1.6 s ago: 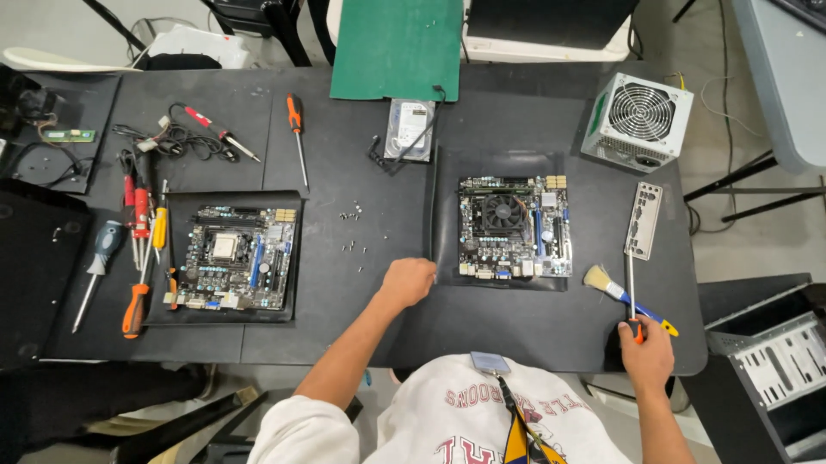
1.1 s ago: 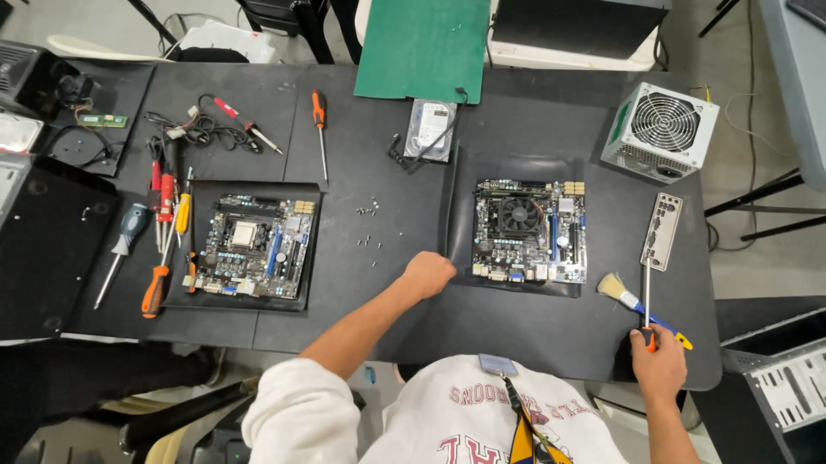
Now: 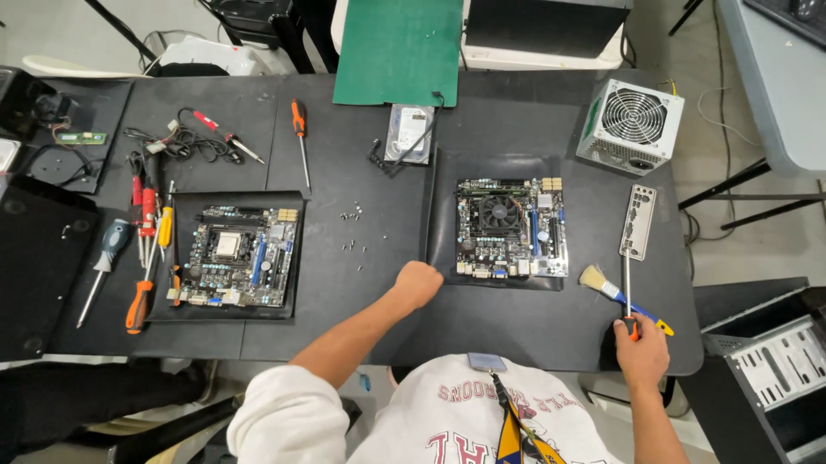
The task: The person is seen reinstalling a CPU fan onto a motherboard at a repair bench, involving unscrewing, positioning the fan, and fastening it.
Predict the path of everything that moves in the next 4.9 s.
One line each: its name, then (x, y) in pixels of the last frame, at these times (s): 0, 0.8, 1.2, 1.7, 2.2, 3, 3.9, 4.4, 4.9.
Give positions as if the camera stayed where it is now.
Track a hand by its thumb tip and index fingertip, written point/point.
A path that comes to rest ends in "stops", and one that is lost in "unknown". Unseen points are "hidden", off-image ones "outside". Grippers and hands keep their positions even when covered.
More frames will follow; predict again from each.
orange and black screwdriver: (629, 304) (627, 307) (630, 306) (627, 304) (625, 303) (613, 304) (513, 314) stops
motherboard with CPU fan on black mat: (510, 228) (510, 228) (510, 228) (510, 228) (510, 228) (510, 228) (510, 228) (510, 228) (510, 211)
left hand: (422, 285)/(426, 295) (421, 273)/(414, 288) (424, 271)/(424, 277) (425, 262)/(416, 270) (426, 261)/(427, 261) (439, 232)/(429, 241) (402, 174)/(390, 153) (445, 223)/(424, 208) (432, 217)/(429, 215)
right hand: (620, 322)/(630, 317) (620, 322)/(630, 317) (622, 323)/(631, 319) (619, 324)/(629, 318) (614, 320)/(629, 313) (605, 323)/(616, 312) (624, 276)/(636, 273) (613, 250)/(640, 249) (603, 257)/(631, 249)

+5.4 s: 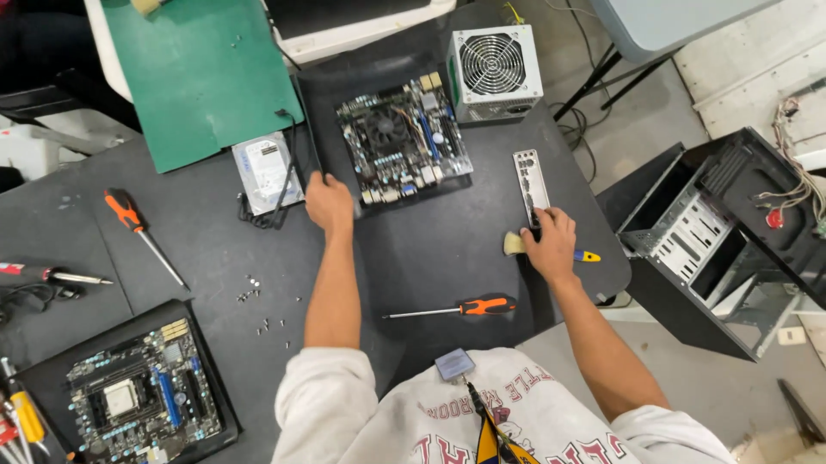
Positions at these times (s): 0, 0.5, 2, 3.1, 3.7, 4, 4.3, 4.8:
orange and black screwdriver: (461, 309) (461, 309) (460, 309) (411, 283) (406, 282) (317, 256) (211, 212) (191, 195)
motherboard with CPU fan on black mat: (403, 139) (384, 120) stops
brush with blue and yellow handle: (547, 249) (547, 249) (527, 254) (397, 300) (391, 297) (302, 273) (218, 238) (208, 226)
silver I/O shield plate: (532, 188) (531, 189) (531, 189) (528, 181) (457, 213) (459, 215) (465, 222) (465, 226)
left hand: (327, 177)/(322, 176) (375, 221)/(344, 193) (420, 327)/(416, 306) (408, 323)/(398, 335) (404, 321)/(393, 324) (326, 295)/(324, 301) (246, 251)/(247, 260) (222, 227)/(214, 232)
right hand: (524, 231)/(536, 211) (522, 247)/(543, 220) (515, 256)/(523, 243) (507, 225)/(524, 201) (467, 247)/(478, 219) (473, 248)/(488, 228) (471, 254)/(487, 232) (469, 255)/(486, 232)

